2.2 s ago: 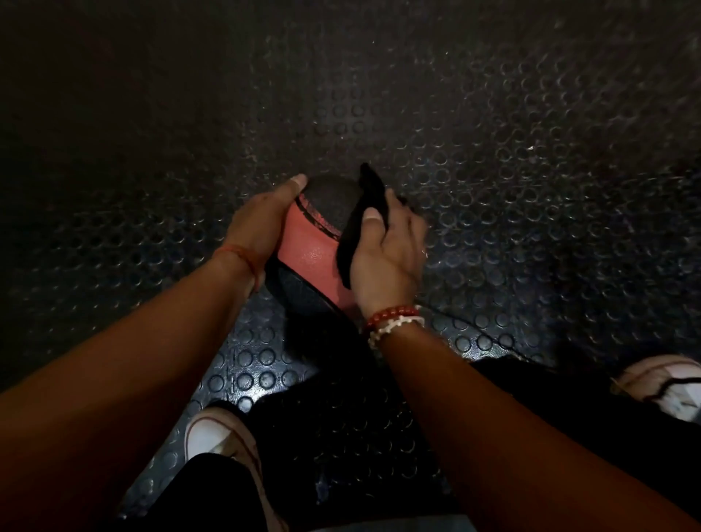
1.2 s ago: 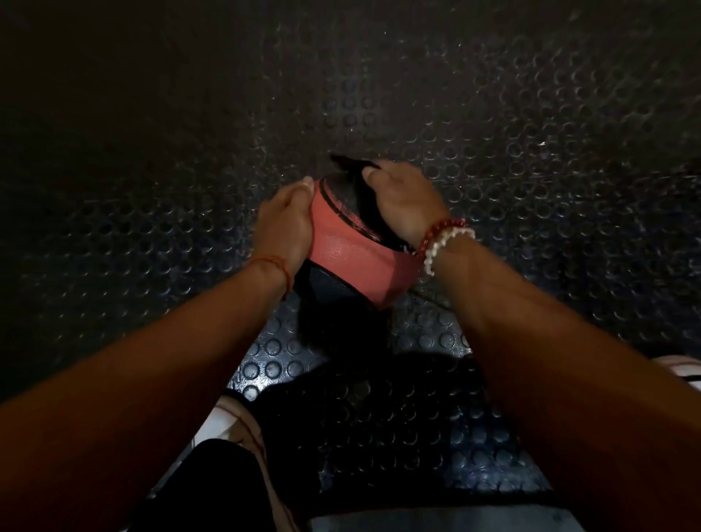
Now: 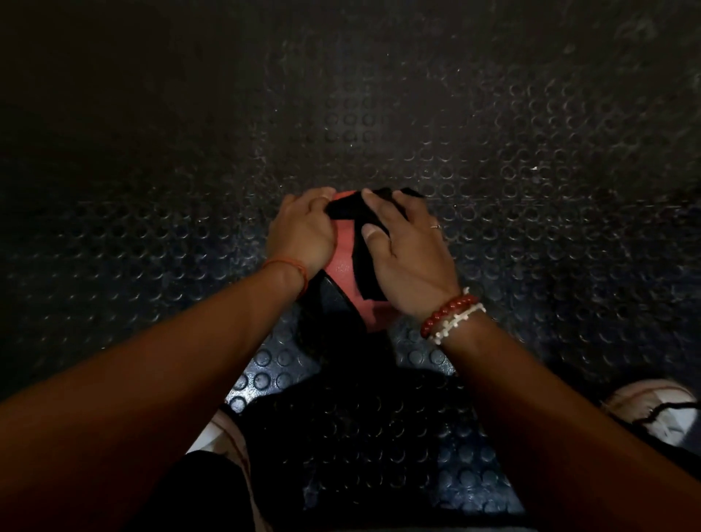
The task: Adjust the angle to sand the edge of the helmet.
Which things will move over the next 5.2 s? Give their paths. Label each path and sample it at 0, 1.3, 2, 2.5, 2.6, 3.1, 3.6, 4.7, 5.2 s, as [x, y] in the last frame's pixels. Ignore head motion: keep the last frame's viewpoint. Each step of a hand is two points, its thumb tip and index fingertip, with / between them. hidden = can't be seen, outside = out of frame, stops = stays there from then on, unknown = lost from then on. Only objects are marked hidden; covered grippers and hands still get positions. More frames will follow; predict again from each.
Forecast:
red and black ball: [359, 260] [328, 277] [292, 292] [282, 286] [285, 288] [293, 283] [302, 285] [323, 256] [372, 224]
black cloth: [370, 236] [392, 254] [353, 258] [316, 261] [329, 246] [318, 266] [366, 264] [368, 248] [436, 240]
left hand: [309, 202]/[325, 190] [297, 213]/[300, 217] [265, 228]/[266, 224] [265, 222]/[269, 222] [264, 226]/[269, 228] [268, 213]/[272, 223] [285, 214]/[285, 225] [291, 194]/[294, 225] [332, 178]/[324, 182]
right hand: [368, 226]/[366, 190] [379, 228]/[362, 240] [342, 236]/[328, 247] [319, 246]/[327, 218] [324, 228]/[319, 219] [325, 270]/[348, 235] [363, 242]/[347, 253] [382, 229]/[393, 203] [440, 216]/[408, 219]

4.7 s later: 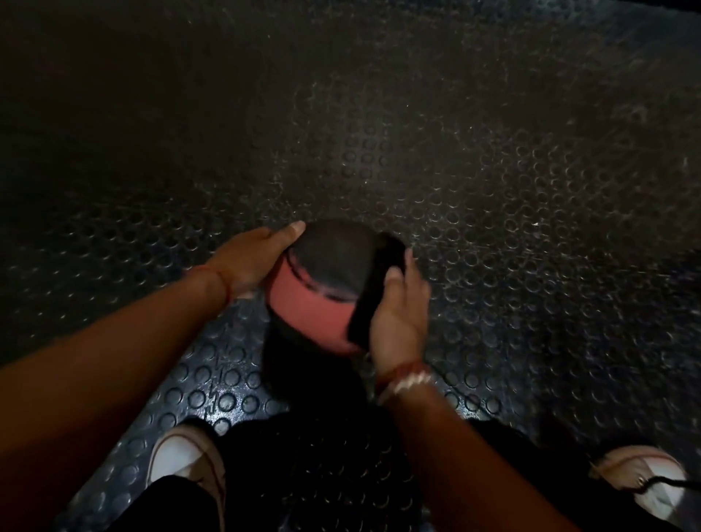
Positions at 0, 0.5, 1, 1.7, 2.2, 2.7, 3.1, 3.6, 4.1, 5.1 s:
red and black ball: [332, 285] [381, 259] [363, 275] [381, 278] [386, 279] [381, 283] [385, 279] [378, 280] stops
black cloth: [377, 283] [440, 281] [415, 255] [439, 262] [403, 235] [386, 240] [436, 254] [402, 252] [434, 306] [417, 282]
left hand: [308, 222]/[306, 251] [350, 212]/[340, 214] [362, 233]/[325, 211] [386, 273]/[341, 212] [397, 284]/[344, 215] [398, 295]/[344, 216] [383, 285]/[339, 216] [391, 286]/[339, 215] [378, 279]/[336, 217] [384, 283]/[335, 215]
right hand: [393, 267]/[404, 242] [446, 259]/[416, 258] [418, 237]/[401, 228] [435, 233]/[411, 244] [400, 205]/[384, 210] [398, 230]/[394, 206] [431, 232]/[412, 248] [419, 237]/[421, 214] [446, 286]/[424, 282] [432, 269]/[444, 256]

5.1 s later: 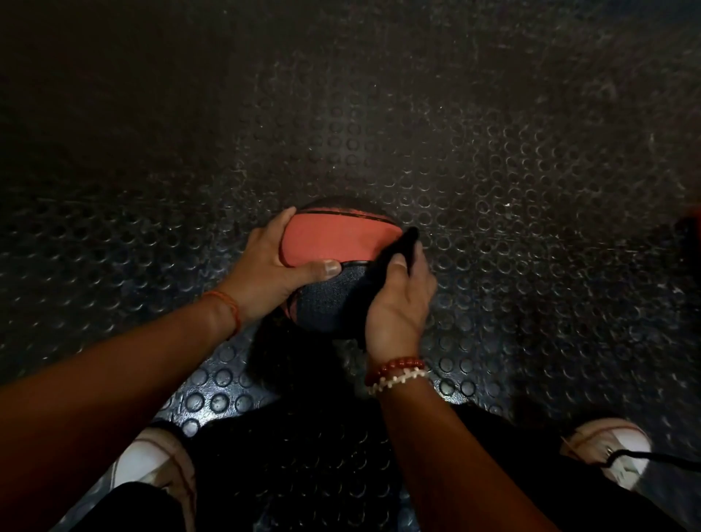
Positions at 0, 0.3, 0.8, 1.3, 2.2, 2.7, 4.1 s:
red and black ball: [343, 267] [344, 268] [347, 267] [352, 264] [359, 259] [366, 269] [337, 265]
black cloth: [382, 269] [352, 218] [339, 223] [403, 292] [395, 270] [409, 268] [392, 263]
left hand: [346, 270]/[296, 202] [345, 274]/[299, 203] [342, 272]/[303, 205] [353, 256]/[301, 200] [380, 244]/[356, 188] [387, 265]/[362, 203] [323, 240]/[306, 202]
right hand: [396, 255]/[410, 240] [361, 193]/[348, 191] [328, 187]/[320, 198] [416, 268]/[397, 263] [410, 271]/[423, 232] [427, 267]/[440, 242] [391, 239]/[372, 240]

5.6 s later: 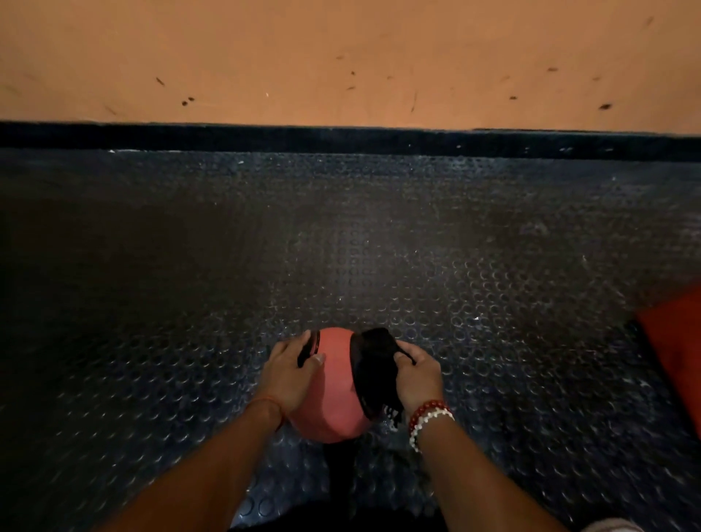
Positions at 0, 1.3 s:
black cloth: [380, 367] [487, 374]
left hand: [319, 352]/[306, 329] [460, 375]/[467, 358]
right hand: [393, 357]/[386, 345] [489, 399]/[490, 368]

